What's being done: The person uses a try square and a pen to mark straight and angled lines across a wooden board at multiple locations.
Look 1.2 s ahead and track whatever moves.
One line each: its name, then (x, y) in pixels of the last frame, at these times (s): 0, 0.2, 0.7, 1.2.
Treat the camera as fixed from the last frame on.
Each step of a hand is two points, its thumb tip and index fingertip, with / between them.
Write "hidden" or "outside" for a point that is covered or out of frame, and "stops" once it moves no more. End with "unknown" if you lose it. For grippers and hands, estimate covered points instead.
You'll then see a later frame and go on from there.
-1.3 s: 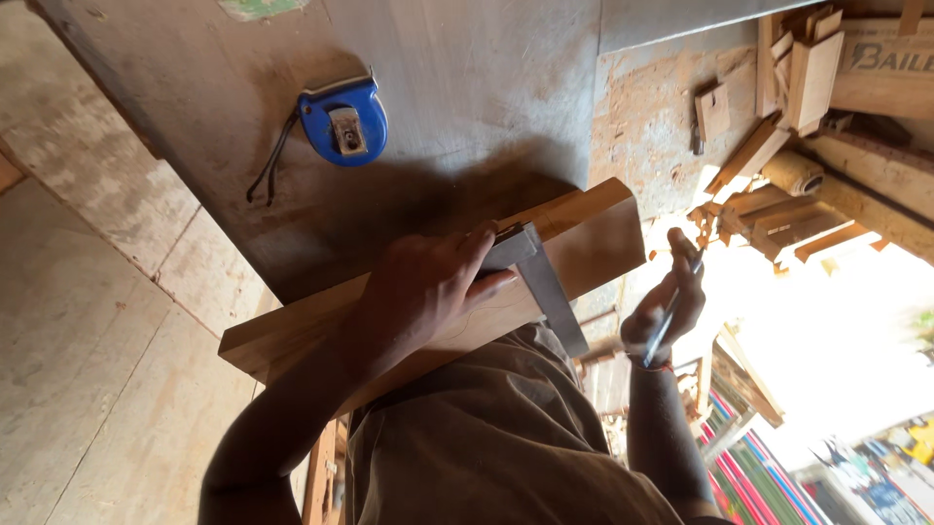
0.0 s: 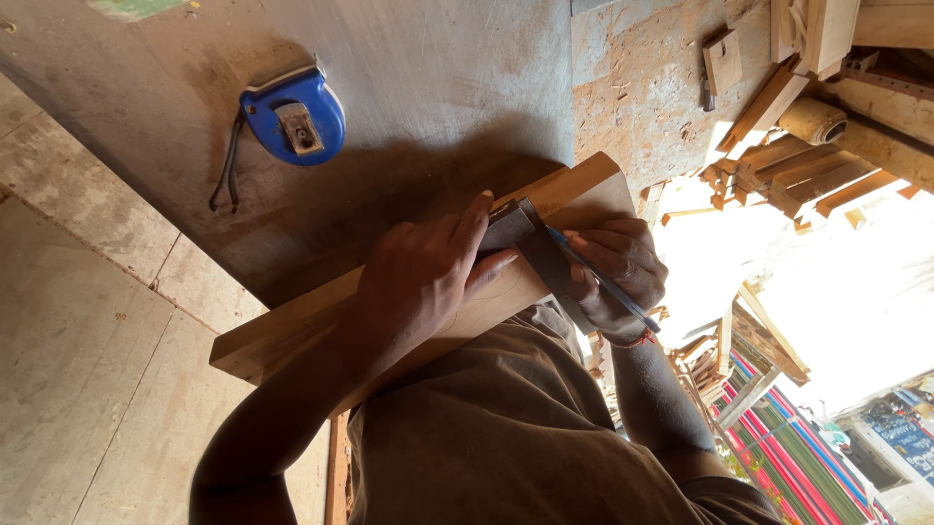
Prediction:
left hand: (508, 266)/(483, 198) (512, 267)/(487, 196) (514, 268)/(476, 226) (516, 265)/(477, 214)

